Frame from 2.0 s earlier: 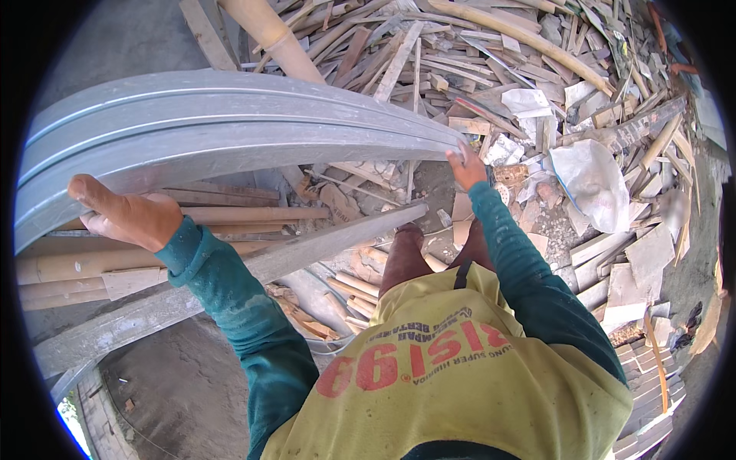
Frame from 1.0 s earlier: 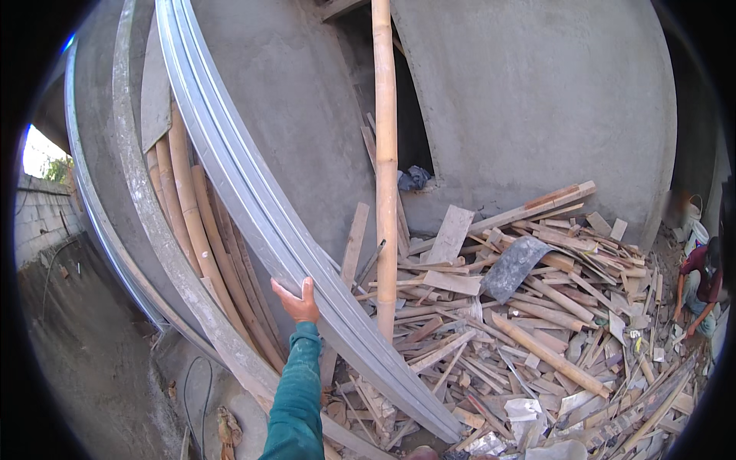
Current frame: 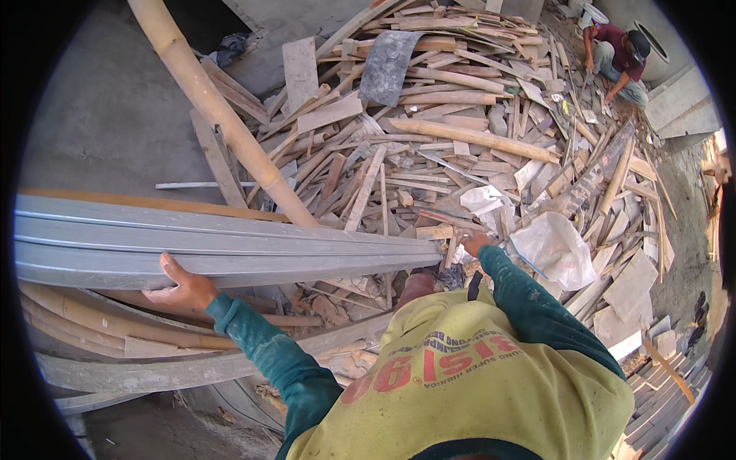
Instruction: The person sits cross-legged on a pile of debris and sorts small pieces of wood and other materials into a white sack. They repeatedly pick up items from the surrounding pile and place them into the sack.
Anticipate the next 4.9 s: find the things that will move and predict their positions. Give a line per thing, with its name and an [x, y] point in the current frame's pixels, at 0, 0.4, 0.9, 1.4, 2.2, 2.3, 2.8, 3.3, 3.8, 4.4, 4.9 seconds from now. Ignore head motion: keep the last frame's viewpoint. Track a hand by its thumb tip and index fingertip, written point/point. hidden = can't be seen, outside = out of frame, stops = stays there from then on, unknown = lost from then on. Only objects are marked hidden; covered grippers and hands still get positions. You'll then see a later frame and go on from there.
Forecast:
bundle of long silver metal channels: [195, 247] [234, 260] [258, 256] [290, 247] [259, 254] [257, 258] [257, 257] [378, 344] stops
white woven sack: [554, 250] [554, 250] [554, 250] [554, 250] [554, 250] [554, 250] [551, 247] [544, 290] [444, 360] [404, 379] [417, 340]
left hand: [162, 257]/[145, 286] [157, 269]/[142, 296] [150, 261]/[136, 289] [164, 223]/[142, 271] [183, 253]/[165, 265] [190, 255]/[165, 262] [169, 261]/[156, 263] [427, 301]/[407, 284] [449, 374]/[447, 366] [344, 451]/[334, 440] [352, 394]/[367, 380]
right hand: [458, 242]/[466, 236] [509, 309]/[511, 304] [490, 284]/[496, 279] [534, 343]/[540, 345] [576, 286]/[594, 274] [575, 282]/[592, 269] [569, 275]/[576, 272] [514, 317]/[516, 317] [503, 356]/[502, 338] [505, 289]/[492, 283] [498, 306]/[486, 298]

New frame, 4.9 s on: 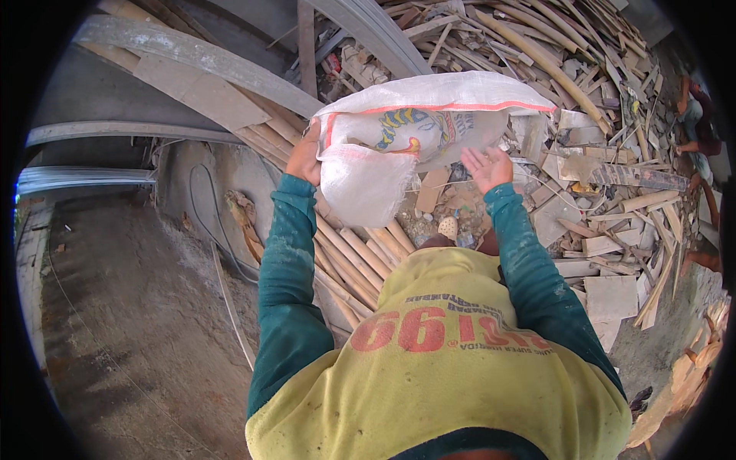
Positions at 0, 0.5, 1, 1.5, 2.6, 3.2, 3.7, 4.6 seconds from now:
white woven sack: [403, 132] [367, 172] [390, 159] [419, 165] [413, 179] [412, 187] [421, 189] [417, 233]
left hand: [314, 118]/[336, 119] [292, 139]/[322, 139] [391, 192]/[353, 183] [400, 165]/[373, 146] [369, 153]/[362, 158] [371, 213]/[376, 207] [337, 182]/[328, 177] [336, 222]/[323, 217]
right hand: [496, 146]/[487, 144] [379, 187]/[371, 178] [359, 163]/[356, 154] [381, 149]/[387, 145] [469, 186]/[464, 175] [457, 216]/[457, 208] [492, 211]/[492, 199] [483, 230]/[471, 221]

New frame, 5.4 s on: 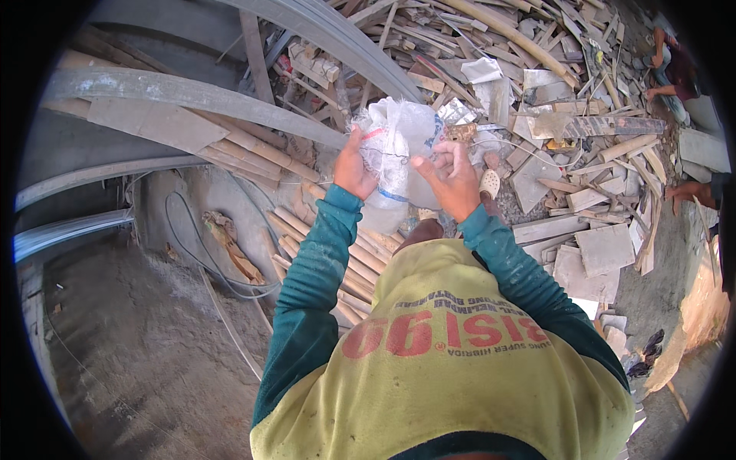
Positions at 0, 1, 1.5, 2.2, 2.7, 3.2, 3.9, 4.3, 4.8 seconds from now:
white woven sack: [397, 155] [411, 184] [416, 185] [399, 199] [419, 191] [322, 221] [400, 153] [402, 153] [404, 158]
pale wooden block with nails: [425, 83] [425, 83] [425, 83] [425, 83] [425, 83] [425, 83] [425, 83] [430, 75] [422, 115]
left hand: [360, 127]/[384, 124] [328, 161]/[306, 151] [365, 155]/[394, 153] [292, 243]/[318, 241] [382, 263]/[377, 257] [282, 274]/[269, 268] [389, 157]/[379, 147] [394, 155]/[382, 145] [400, 160]/[381, 148]
right hand: [417, 164]/[438, 150] [477, 152]/[460, 154] [457, 153]/[487, 135] [455, 147]/[444, 161] [373, 216]/[370, 234] [352, 182]/[346, 192] [438, 97]/[437, 85] [439, 85]/[443, 74] [424, 123]/[414, 112]

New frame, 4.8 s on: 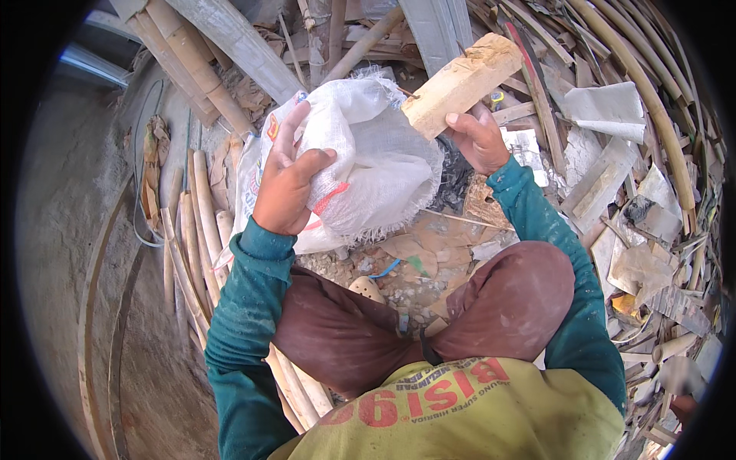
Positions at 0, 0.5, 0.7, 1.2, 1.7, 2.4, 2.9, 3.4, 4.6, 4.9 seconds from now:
white woven sack: [351, 161] [339, 167] [325, 164] [311, 170] [272, 178] [283, 190] [285, 181] [328, 152] [310, 161] [312, 164]
pale wooden block with nails: [462, 85] [453, 113] [422, 119] [373, 126] [370, 155] [321, 176] [271, 179] [296, 137] stops
short brown wooden strip: [509, 114] [509, 114] [509, 114] [509, 114] [509, 114] [509, 114] [509, 114] [509, 114] [509, 114] [479, 125]
left hand: [331, 155]/[313, 107] [321, 154]/[299, 96] [297, 161]/[275, 96] [264, 176]/[240, 97] [229, 215]/[191, 127] [220, 255]/[187, 142] [192, 229]/[151, 144] [254, 180]/[234, 102] [243, 168]/[219, 95] [244, 179]/[222, 101]
right hand: [457, 113]/[448, 86] [432, 152]/[433, 117] [407, 160]/[407, 133] [368, 154]/[345, 125] [361, 166]/[334, 143] [321, 183]/[294, 169] [278, 166]/[273, 161] [482, 99]/[476, 95] [356, 157]/[341, 148] [517, 120]/[512, 111]

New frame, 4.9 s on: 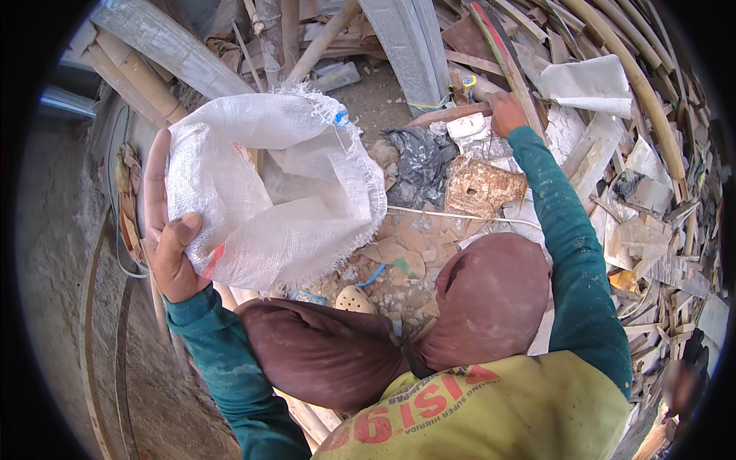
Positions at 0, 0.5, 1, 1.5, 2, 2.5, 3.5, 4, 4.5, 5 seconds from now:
white woven sack: [270, 190] [291, 190] [256, 213] [193, 245] [202, 240] [262, 212] [274, 201] [215, 230] [243, 193] [307, 178]
short brown wooden strip: [453, 114] [493, 91] [365, 189] hidden hidden hidden hidden hidden hidden hidden
flat grey-white board scrap: [589, 155] [589, 155] [589, 155] [589, 155] [589, 155] [589, 155] [467, 134] hidden hidden hidden
left hand: [197, 223]/[166, 134] [238, 212]/[220, 117] [248, 204]/[227, 109] [280, 245]/[262, 131] [230, 301]/[213, 148] [195, 243]/[177, 147] [243, 213]/[232, 103] [321, 273]/[346, 166] [201, 235]/[188, 145] [254, 201]/[243, 115]
right hand: [492, 104]/[486, 95] [554, 110]/[548, 97] [454, 152]/[459, 172] [306, 165]/[304, 171] [266, 212]/[267, 205] [314, 169]/[302, 166] [538, 166]/[527, 123] [297, 197]/[291, 181] [248, 212]/[244, 201] [525, 120]/[540, 116]

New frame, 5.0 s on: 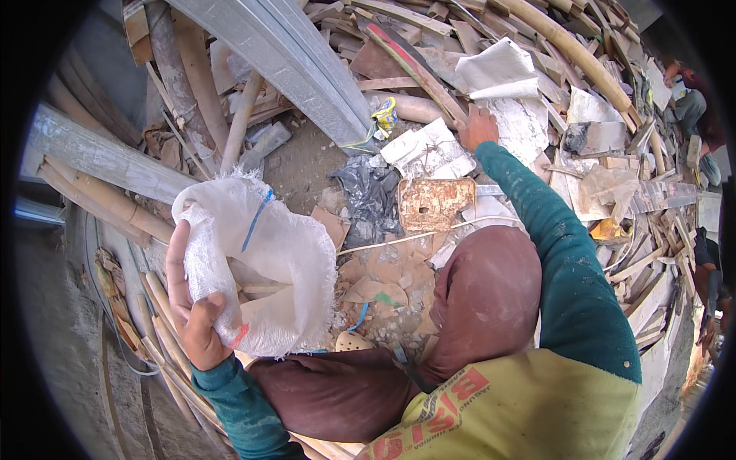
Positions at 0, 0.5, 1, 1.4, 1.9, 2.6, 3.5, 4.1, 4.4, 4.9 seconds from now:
white woven sack: [255, 264] [248, 266] [212, 302] [218, 315] [201, 334] [211, 305] [190, 321] [240, 297] [260, 263] [262, 254]
wooden slat with red stripe: [416, 71] [448, 61] [393, 202] [361, 221] [327, 236] [309, 242] hidden hidden hidden hidden
left hand: [217, 302]/[186, 224] [202, 277]/[164, 240] [202, 274]/[202, 234] [284, 269]/[273, 226] [180, 312]/[159, 256] [189, 319]/[171, 266] [249, 338]/[236, 269] [205, 344]/[191, 292] [216, 306]/[193, 253] [215, 301]/[186, 253]
right hand: [455, 119]/[468, 109] [494, 130]/[499, 116] [498, 187]/[485, 164] [380, 226]/[374, 218] [414, 206]/[384, 186] [387, 212]/[372, 198] [260, 271]/[260, 267] [264, 274]/[258, 273] [404, 108]/[397, 96] [405, 82]/[407, 72]

